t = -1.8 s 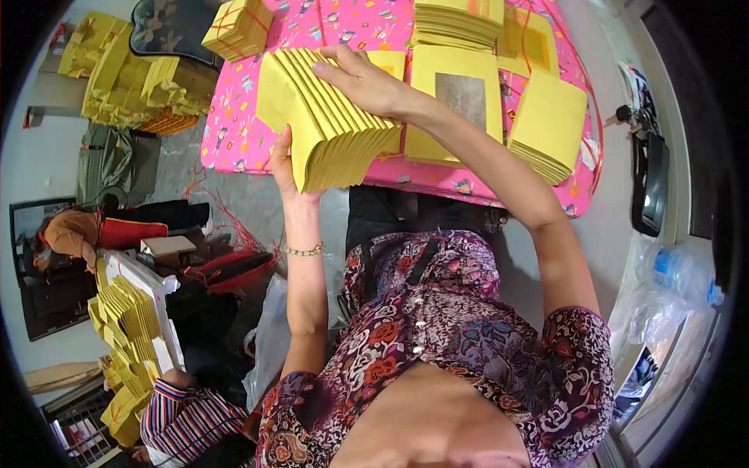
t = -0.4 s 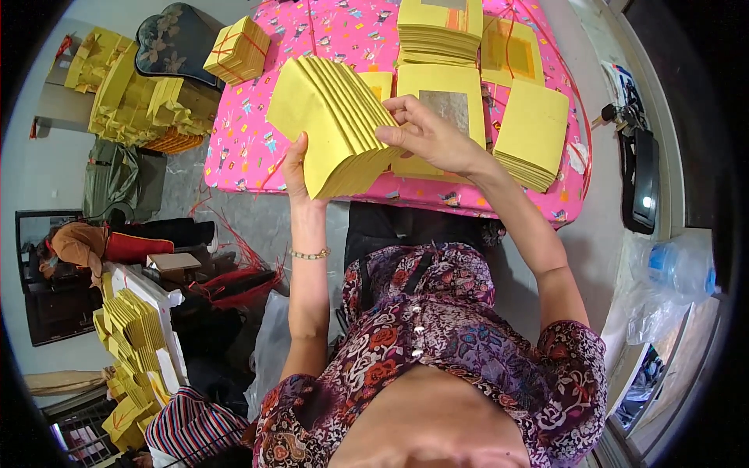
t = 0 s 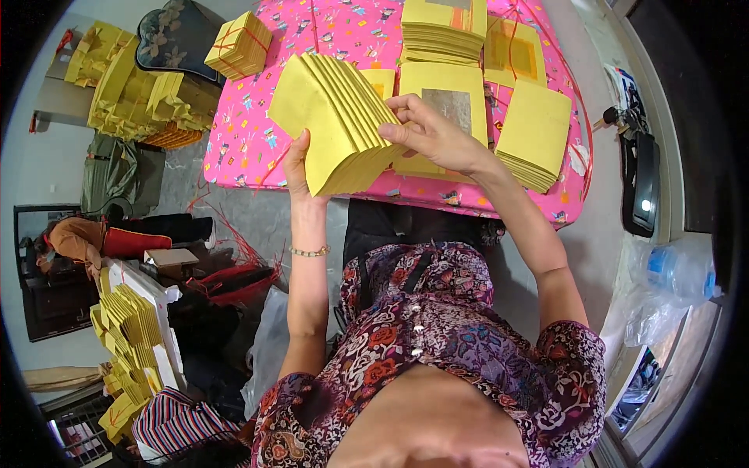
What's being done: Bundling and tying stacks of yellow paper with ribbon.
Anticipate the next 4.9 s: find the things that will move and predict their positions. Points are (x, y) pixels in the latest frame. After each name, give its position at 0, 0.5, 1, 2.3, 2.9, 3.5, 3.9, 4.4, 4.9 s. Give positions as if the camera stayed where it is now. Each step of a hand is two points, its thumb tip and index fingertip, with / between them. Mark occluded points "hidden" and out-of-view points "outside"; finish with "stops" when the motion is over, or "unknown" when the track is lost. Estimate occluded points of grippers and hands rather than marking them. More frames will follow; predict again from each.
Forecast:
thick stack of folded yellow paper: (335, 124) (335, 124) (315, 133) (329, 169) (298, 201) (329, 152) (426, 148) (475, 101) (542, 76)
thin bunch of folded yellow paper: hidden hidden (306, 119) (328, 118) (299, 123) (298, 125) stops
left hand: (302, 131)/(324, 113) (307, 132)/(327, 112) (300, 140)/(310, 123) (292, 157)/(312, 145) (263, 218)/(279, 198) (283, 152)/(304, 137) (413, 79)/(419, 94) (499, 41)/(485, 64) (447, 18)/(499, 53)
right hand: (381, 130)/(384, 111) (379, 132)/(387, 113) (339, 126)/(352, 107) (353, 103)/(356, 100) (316, 118)/(323, 117) (354, 90)/(353, 98) (477, 70)/(444, 88) (533, 89)/(512, 77) (572, 105)/(564, 97)

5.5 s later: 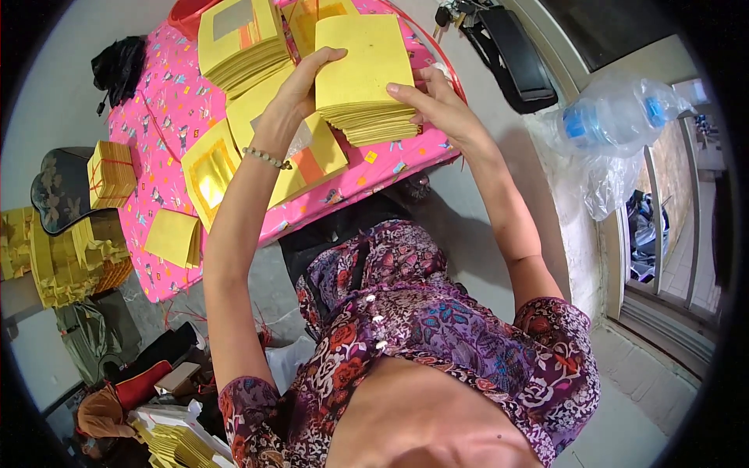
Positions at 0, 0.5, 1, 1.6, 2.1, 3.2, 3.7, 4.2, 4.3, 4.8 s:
thick stack of folded yellow paper: (363, 68) (365, 71) (366, 72) (373, 73) (381, 71) (373, 71) (368, 72) (353, 77) (354, 79) (349, 82)
left hand: (344, 51)/(355, 54) (344, 54)/(354, 58) (350, 57)/(359, 59) (358, 54)/(365, 58) (367, 53)/(371, 58) (350, 57)/(361, 60) (342, 55)/(355, 59) (305, 21)/(343, 34) (315, 22)/(349, 36) (316, 23)/(344, 41)
right hand: (391, 90)/(412, 76) (415, 78)/(410, 82) (417, 78)/(409, 78) (406, 40)/(414, 20) (385, 50)/(380, 31) (424, 51)/(395, 46) (387, 127)/(420, 84) (380, 137)/(415, 92) (382, 138)/(417, 94) (375, 141)/(411, 97)

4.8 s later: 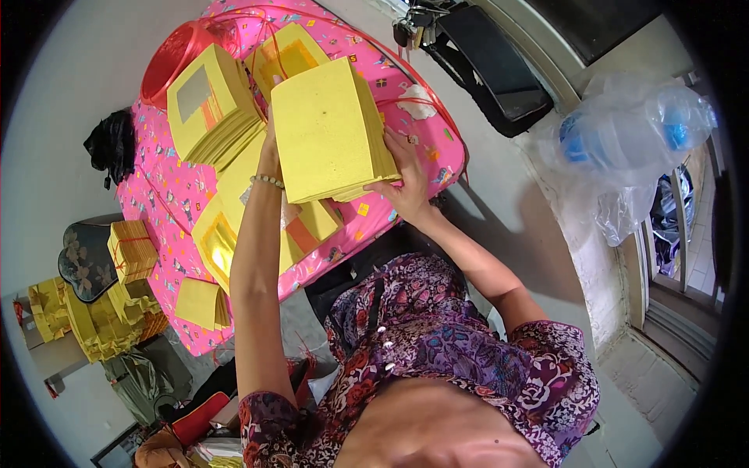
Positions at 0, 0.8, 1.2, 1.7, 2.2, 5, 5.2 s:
thick stack of folded yellow paper: (328, 131) (331, 127) (330, 129) (328, 123) (333, 127) (345, 120) (345, 121)
stack of folded yellow paper: (349, 192) (352, 190) (356, 191) (356, 191) (356, 191) (356, 191) (365, 187)
red plastic ribbon: (400, 101) (400, 101) (400, 101) (396, 101) (401, 89) (338, 109) (340, 108)
left hand: (280, 76)/(314, 85) (278, 76)/(312, 82) (275, 79)/(309, 81) (249, 84)/(282, 70) (347, 138)/(345, 116) (294, 124)/(305, 129) (310, 121)/(320, 124)
right hand: (367, 185)/(391, 135) (368, 182)/(393, 134) (398, 163)/(405, 132) (418, 101)/(419, 96) (409, 95)/(413, 90) (396, 99)/(398, 109) (397, 109)/(395, 116)

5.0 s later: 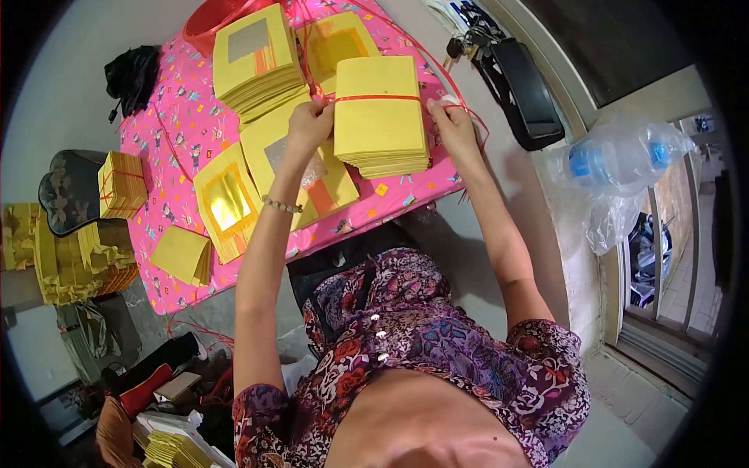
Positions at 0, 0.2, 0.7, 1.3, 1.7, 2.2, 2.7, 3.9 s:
thick stack of folded yellow paper: (378, 110) (376, 112) (370, 115) (368, 119) (370, 123) (346, 111) (262, 117) (271, 133)
stack of folded yellow paper: (390, 166) (392, 168) (389, 167) (391, 167) (415, 157) hidden hidden hidden
red plastic ribbon: (377, 97) (376, 98) (372, 102) (371, 108) (372, 116) (347, 130) (301, 43) (281, 84)
left hand: (331, 100)/(337, 108) (345, 101)/(352, 108) (352, 100)/(365, 106) (348, 107)/(363, 112) (350, 110)/(366, 116) (298, 92)/(316, 87) (206, 116)/(221, 99) (227, 102)/(245, 104)
right hand: (431, 103)/(429, 114) (426, 114)/(421, 121) (417, 118)/(416, 132) (420, 122)/(413, 125) (424, 123)/(414, 127) (411, 64)/(399, 71) (302, 45)/(296, 49) (281, 86)/(278, 89)

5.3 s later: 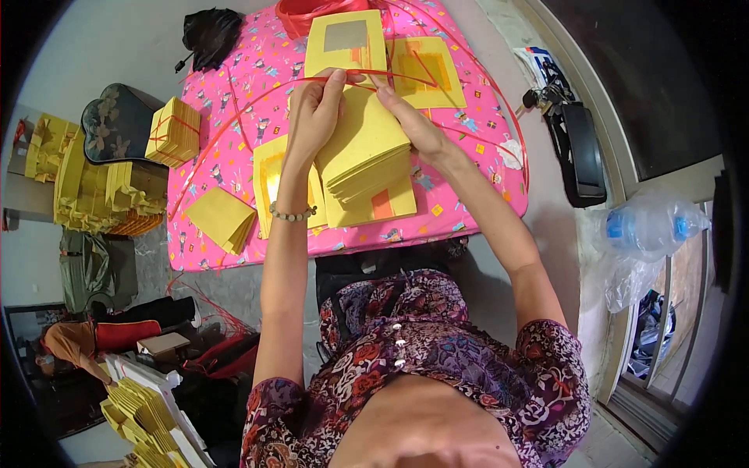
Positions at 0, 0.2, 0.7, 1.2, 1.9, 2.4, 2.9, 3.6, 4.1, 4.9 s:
thick stack of folded yellow paper: (363, 138) (362, 139) (360, 125) (361, 130) (357, 134) (358, 130) (356, 131) (350, 148) (362, 141) (353, 160)
red plastic ribbon: (351, 74) (351, 74) (360, 93) (359, 103) (348, 114) (352, 112) (354, 113) (344, 142) (356, 136) (360, 155)
left hand: (338, 70)/(358, 84) (338, 71)/(360, 86) (336, 90)/(346, 89) (323, 104)/(335, 106) (321, 104)/(333, 109) (324, 91)/(332, 92) (324, 79)/(324, 87) (286, 130)/(304, 127) (302, 117)/(318, 116) (276, 153)/(292, 141)
right hand: (381, 88)/(368, 80) (377, 74)/(366, 62) (394, 67)/(391, 72) (412, 75)/(410, 84) (400, 186)/(399, 184) (390, 188)/(380, 193) (390, 188)/(382, 192) (424, 157)/(421, 158) (431, 133)/(426, 133) (406, 125)/(403, 125)

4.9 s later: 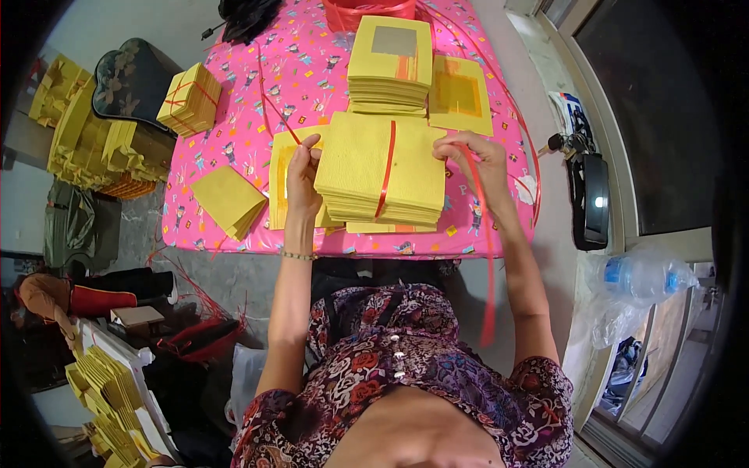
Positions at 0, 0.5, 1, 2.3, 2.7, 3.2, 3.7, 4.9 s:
red plastic ribbon: (390, 164) (343, 135) (330, 136) (336, 137) (330, 139) (339, 142) (350, 145) (352, 146)
left hand: (301, 144)/(319, 135) (307, 138)/(317, 147) (313, 125)/(318, 143) (322, 142)/(321, 133) (316, 145)/(317, 134) (313, 140)/(322, 138) (308, 147)/(322, 146) (318, 122)/(322, 123)
right hand: (445, 145)/(441, 143) (353, 140)/(364, 135) (346, 145)/(363, 134) (333, 130)/(335, 130) (338, 137)/(342, 131) (364, 141)/(365, 135) (382, 141)/(383, 136) (369, 130)/(367, 123)

